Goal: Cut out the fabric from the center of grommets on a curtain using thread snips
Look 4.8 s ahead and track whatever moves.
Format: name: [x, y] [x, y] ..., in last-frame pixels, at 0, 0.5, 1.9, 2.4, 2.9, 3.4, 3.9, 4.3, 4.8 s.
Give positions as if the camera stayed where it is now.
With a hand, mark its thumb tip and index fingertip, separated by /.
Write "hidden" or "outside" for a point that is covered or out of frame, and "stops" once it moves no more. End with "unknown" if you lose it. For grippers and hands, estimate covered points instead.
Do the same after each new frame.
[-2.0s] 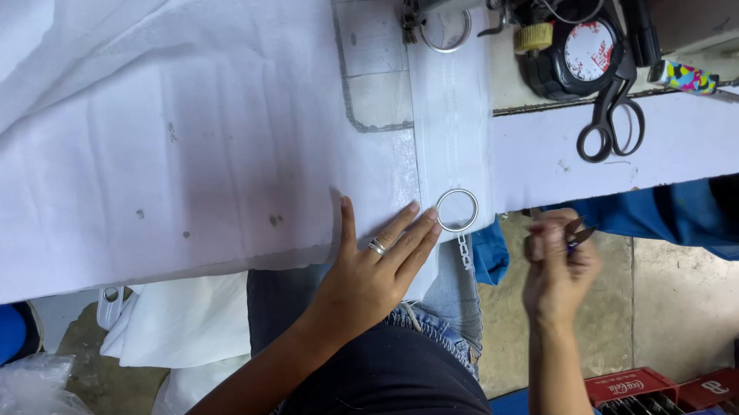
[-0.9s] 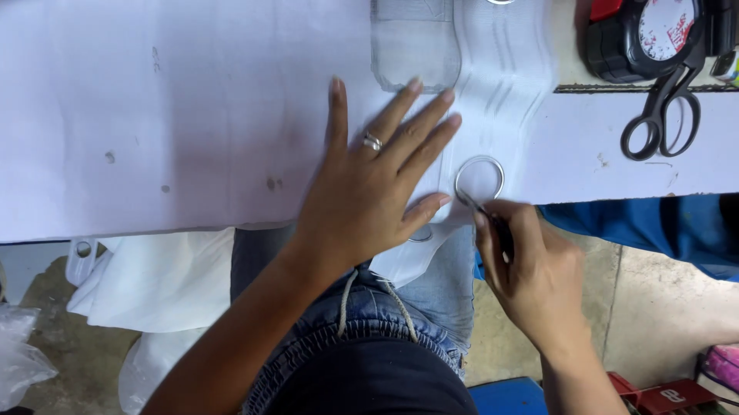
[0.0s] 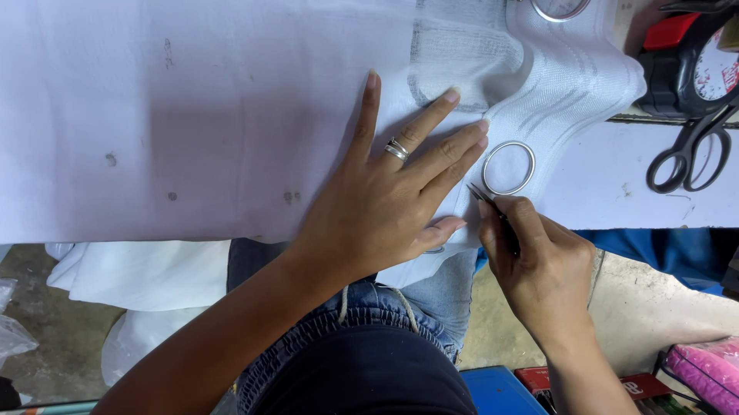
blue-handled thread snips: [497, 214] [503, 210] [507, 203] [502, 193] [512, 191] [503, 183] [507, 198] [496, 184] [508, 190]
left hand: [460, 221]/[480, 140] [456, 223]/[481, 139] [453, 226]/[485, 112] [453, 224]/[487, 111] [450, 228]/[492, 106] [449, 228]/[485, 107] stops
right hand: [484, 211]/[496, 205] [486, 195]/[495, 197] [494, 193]/[500, 207] [487, 184]/[495, 191] [494, 179]/[500, 193] [485, 172]/[495, 180] [490, 188]/[497, 200] [485, 173]/[492, 183] [492, 180]/[502, 197]

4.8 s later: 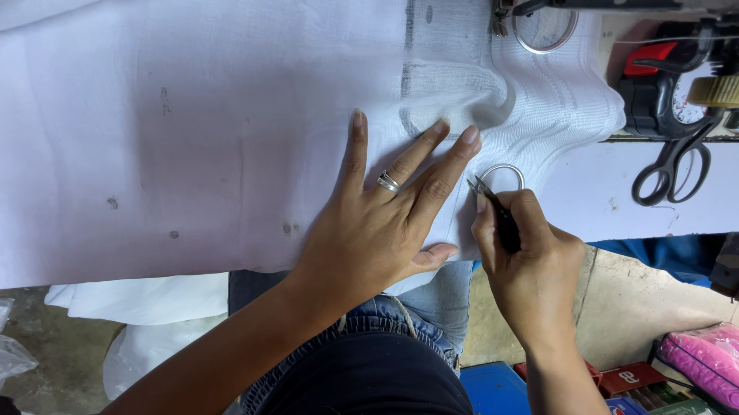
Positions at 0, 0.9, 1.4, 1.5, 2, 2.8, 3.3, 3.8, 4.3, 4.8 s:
blue-handled thread snips: [499, 213] [510, 194] [494, 209] [494, 205] [515, 211] [492, 209] [492, 211] [497, 216] [512, 219] [494, 211]
left hand: [446, 248]/[474, 140] [442, 247]/[472, 142] [445, 252]/[472, 140] [444, 250]/[471, 140] [470, 216]/[501, 139] [459, 226]/[485, 121] [455, 225]/[486, 121] [449, 216]/[489, 124] [453, 236]/[487, 127] [455, 237]/[489, 127]
right hand: [483, 204]/[493, 220] [501, 178]/[503, 195] [479, 202]/[486, 215] [478, 197]/[485, 209] [493, 197]/[500, 206] [477, 201]/[484, 193] [478, 203]/[485, 197] [487, 205]/[494, 213] [493, 207]/[496, 219] [479, 202]/[486, 201]

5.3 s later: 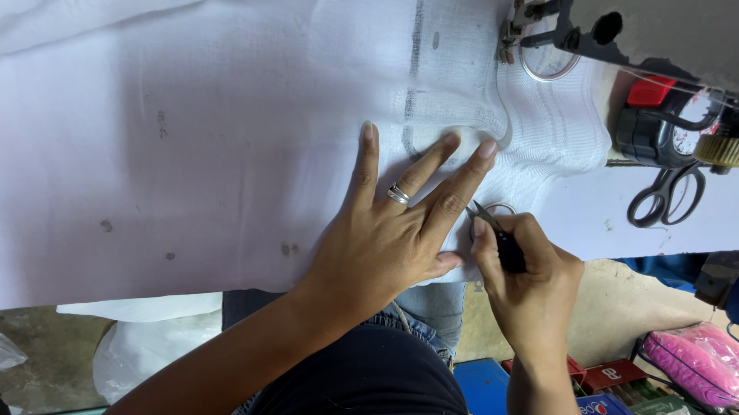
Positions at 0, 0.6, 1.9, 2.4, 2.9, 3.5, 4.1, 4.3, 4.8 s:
blue-handled thread snips: [500, 236] [501, 234] [506, 265] [506, 232] [503, 241] [533, 237] [495, 227] [501, 223] [483, 232]
sheer white curtain with grommets: [330, 151] [331, 153] [325, 155] [316, 161] [308, 153] [305, 157] [302, 159] [309, 158] [313, 159]
left hand: [453, 259]/[494, 158] [451, 260]/[493, 159] [439, 212]/[467, 193] [422, 237]/[489, 237] [436, 272]/[452, 187] [436, 274]/[450, 257] [457, 261]/[455, 247] [433, 270]/[451, 255] [436, 280]/[440, 279]
right hand: [481, 227]/[485, 241] [483, 224]/[490, 227] [476, 253]/[489, 253] [485, 244]/[494, 224] [513, 239]/[492, 215] [496, 259]/[490, 239] [460, 238]/[466, 217] [469, 242]/[506, 212] [481, 251]/[532, 233]

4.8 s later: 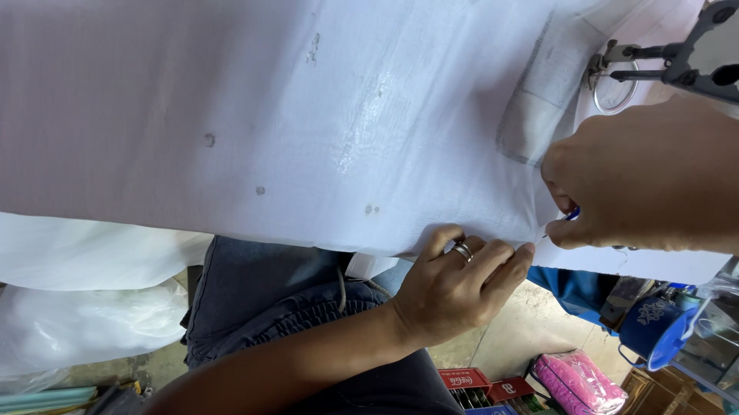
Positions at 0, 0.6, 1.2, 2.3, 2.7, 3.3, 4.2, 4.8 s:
blue-handled thread snips: [569, 214] [572, 213] [660, 205] [665, 285] [607, 264] [512, 290] [534, 385] [504, 343]
sheer white curtain with grommets: [413, 124] [414, 122] [427, 117] [440, 119] [437, 118] [412, 118] [419, 155] [429, 79]
left hand: [521, 251]/[525, 250] [514, 251]/[527, 250] [518, 244]/[521, 237] [510, 250]/[556, 176] [517, 270]/[546, 216] [496, 311]/[541, 243] [480, 319]/[532, 258] [523, 277]/[553, 226]
right hand: [558, 232]/[624, 217] [557, 234]/[593, 223] [608, 226]/[594, 191] [647, 267]/[625, 263] [596, 251]/[569, 249] [498, 289]/[490, 290] [511, 357]/[518, 387] [480, 325]/[498, 354]

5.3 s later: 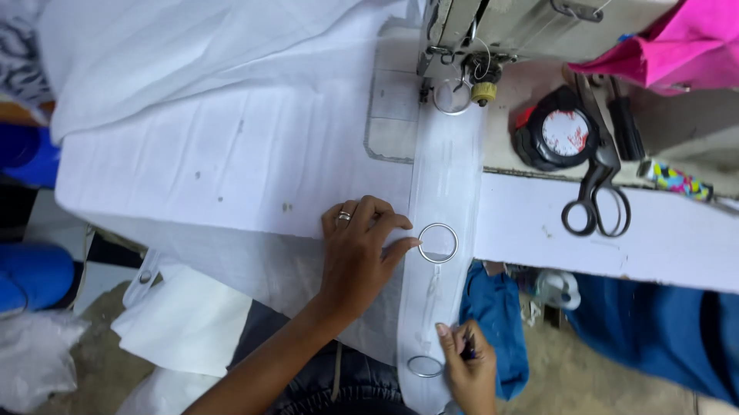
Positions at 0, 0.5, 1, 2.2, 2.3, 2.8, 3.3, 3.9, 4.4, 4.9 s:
blue-handled thread snips: [469, 345] [474, 345] [454, 361] [453, 367] [454, 367] [457, 369] [461, 380] [466, 360] [426, 213] [415, 203]
sheer white curtain with grommets: [306, 148] [300, 137] [300, 138] [300, 133] [300, 133] [302, 134] [302, 138] [304, 142] [299, 132] [304, 138]
left hand: [419, 237]/[406, 227] [383, 206]/[392, 218] [414, 239]/[400, 231] [409, 208]/[392, 219] [405, 204]/[393, 221] [389, 195]/[387, 177] [366, 205]/[369, 209] [309, 153]/[305, 148] [403, 231]/[398, 172] [402, 228]/[398, 160]
right hand: [441, 329]/[462, 354] [445, 323]/[470, 354] [431, 335]/[446, 366] [426, 338]/[443, 371] [426, 338]/[444, 372] [429, 338]/[444, 370] [433, 350]/[449, 379] [438, 334]/[454, 365] [407, 211]/[411, 202] [400, 204]/[410, 198]

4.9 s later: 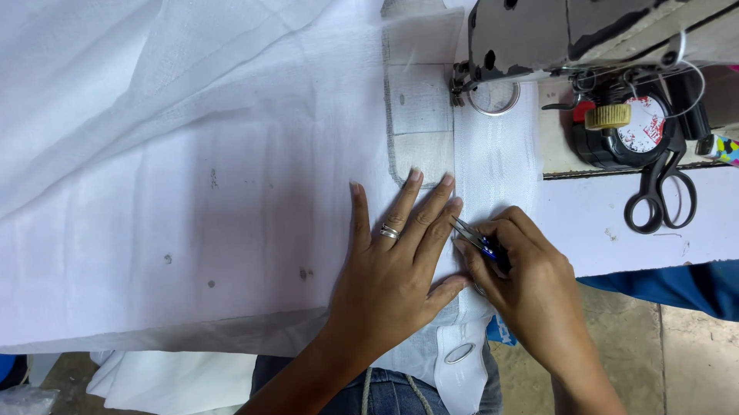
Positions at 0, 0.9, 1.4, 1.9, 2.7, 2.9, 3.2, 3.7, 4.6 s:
blue-handled thread snips: [482, 242] [576, 253] [572, 261] [563, 260] [538, 270] [539, 272] [494, 282] [484, 278] [480, 274]
sheer white curtain with grommets: [319, 182] [323, 181] [322, 182] [333, 176] [327, 181] [324, 184] stops
left hand: [474, 279]/[459, 198] [456, 245]/[467, 241] [413, 191]/[404, 207] [362, 173]/[382, 190] [471, 310]/[481, 277] [466, 306]/[482, 289] [468, 316]/[474, 302] [467, 318]/[474, 291] [467, 319]/[471, 288]
right hand: [463, 248]/[471, 235] [612, 257]/[556, 234] [591, 256]/[547, 252] [604, 255]/[529, 262] [561, 257]/[503, 266] [524, 277]/[524, 274] [490, 281]/[494, 275] [482, 277]/[486, 272] [482, 280]/[485, 266]

